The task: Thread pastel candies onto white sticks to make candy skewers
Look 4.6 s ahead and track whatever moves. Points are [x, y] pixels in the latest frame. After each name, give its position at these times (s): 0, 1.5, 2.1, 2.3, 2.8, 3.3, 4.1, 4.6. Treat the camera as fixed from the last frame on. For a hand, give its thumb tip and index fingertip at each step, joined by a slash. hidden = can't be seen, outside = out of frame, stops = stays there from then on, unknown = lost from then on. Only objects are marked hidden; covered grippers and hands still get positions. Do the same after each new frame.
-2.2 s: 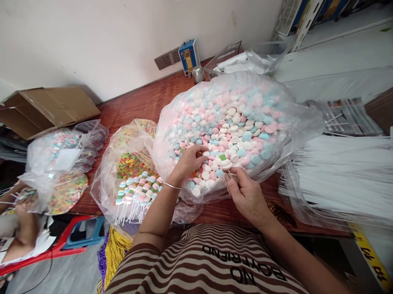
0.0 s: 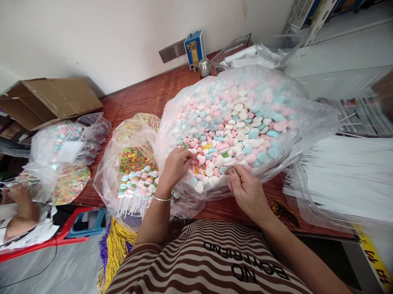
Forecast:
candy skewer on white stick: [227, 158] [212, 167] [208, 172] [208, 172] [208, 173] [207, 173] [205, 186] [208, 203]
pink and white marshmallow: [223, 149] [209, 159] [203, 166] [203, 166] [203, 167] [203, 165] [203, 180] [206, 198]
left hand: [191, 159]/[194, 161] [194, 162]/[197, 160] [196, 160]/[194, 157] [198, 161]/[196, 158] [200, 160]/[199, 158] [200, 154]/[203, 158] [199, 165]/[205, 174] [205, 191]/[212, 199]
right hand: [230, 171]/[227, 177] [219, 178]/[221, 188] [216, 182]/[219, 192] [215, 183]/[220, 193] [216, 184]/[217, 193] [212, 182]/[212, 192] [210, 206]/[211, 205] [214, 218]/[211, 213]

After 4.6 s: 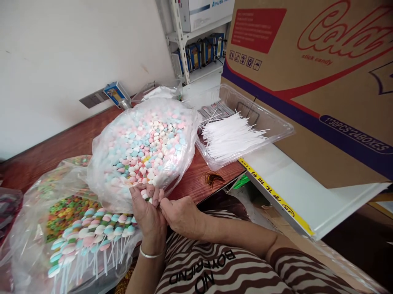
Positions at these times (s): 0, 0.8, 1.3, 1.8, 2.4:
candy skewer on white stick: [148, 197] [174, 172] [272, 126] [270, 133] [254, 139]
pink and white marshmallow: [145, 194] [168, 169] [273, 117] [270, 123] [252, 130]
orange-red gummy candy: hidden [163, 165] [271, 107] [268, 113] [248, 121]
left hand: [132, 183]/[145, 189] [150, 171]/[165, 166] [197, 147]/[196, 145] [199, 161]/[201, 162] [210, 180]/[210, 171]
right hand: [163, 209]/[162, 208] [185, 180]/[180, 182] [268, 141]/[265, 142] [268, 148]/[264, 149] [254, 153]/[251, 153]

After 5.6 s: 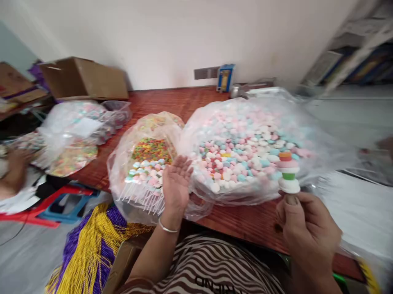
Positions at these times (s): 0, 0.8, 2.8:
candy skewer on white stick: [289, 176] [310, 189] hidden
pink and white marshmallow: [288, 167] [308, 181] hidden
orange-red gummy candy: [286, 156] [304, 171] hidden
left hand: [167, 163]/[181, 159] [241, 155]/[243, 157] [222, 148]/[227, 150]
right hand: [285, 197]/[281, 196] [317, 211]/[306, 211] unknown

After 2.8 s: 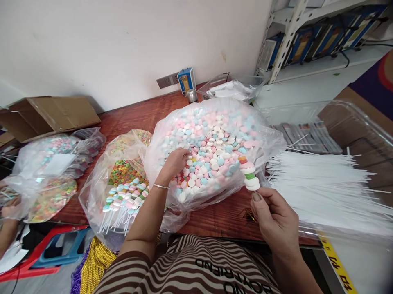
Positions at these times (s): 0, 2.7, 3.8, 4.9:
candy skewer on white stick: hidden hidden [179, 196] [171, 198]
blue and white marshmallow: hidden [166, 171] [164, 181] [162, 183]
left hand: [186, 155]/[191, 156] [170, 175]/[172, 162] [167, 185]/[166, 176] [156, 178]/[164, 178]

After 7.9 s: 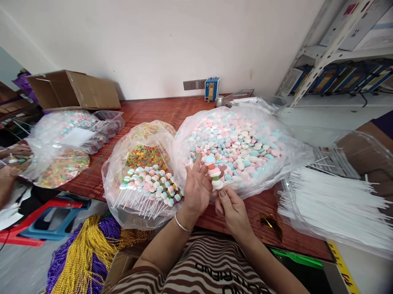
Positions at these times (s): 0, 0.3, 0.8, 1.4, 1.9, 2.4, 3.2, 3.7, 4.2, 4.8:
candy skewer on white stick: [216, 177] [207, 179] [204, 180] [135, 179] hidden hidden hidden hidden hidden hidden
pink and white marshmallow: [214, 172] [206, 174] [204, 176] hidden hidden hidden hidden hidden hidden hidden
orange-red gummy candy: [212, 167] [203, 169] hidden hidden hidden hidden hidden hidden hidden hidden
blue and white marshmallow: [209, 160] [201, 163] [197, 163] hidden hidden hidden hidden hidden hidden hidden
left hand: [188, 163]/[205, 155] [201, 164]/[210, 168] [194, 168]/[204, 170] [133, 172]/[133, 170] [144, 172]/[151, 174] [223, 235]/[222, 238] [246, 229]/[246, 227] [251, 226]/[253, 224] stops
right hand: [219, 190]/[216, 200] [214, 195]/[212, 203] [209, 201]/[207, 208] [195, 210]/[193, 210] unknown

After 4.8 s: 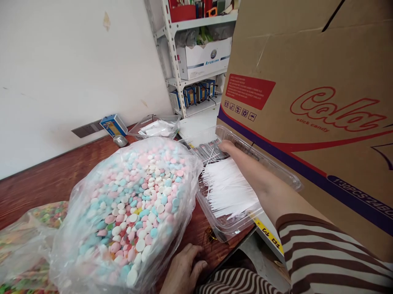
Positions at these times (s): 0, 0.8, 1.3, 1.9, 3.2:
printed candy wrapper: hidden hidden [203, 147] [205, 148] [188, 129]
left hand: [202, 262]/[205, 252] [203, 260]/[207, 251] [204, 260]/[209, 251] [206, 261]/[210, 252] [212, 264]/[216, 257]

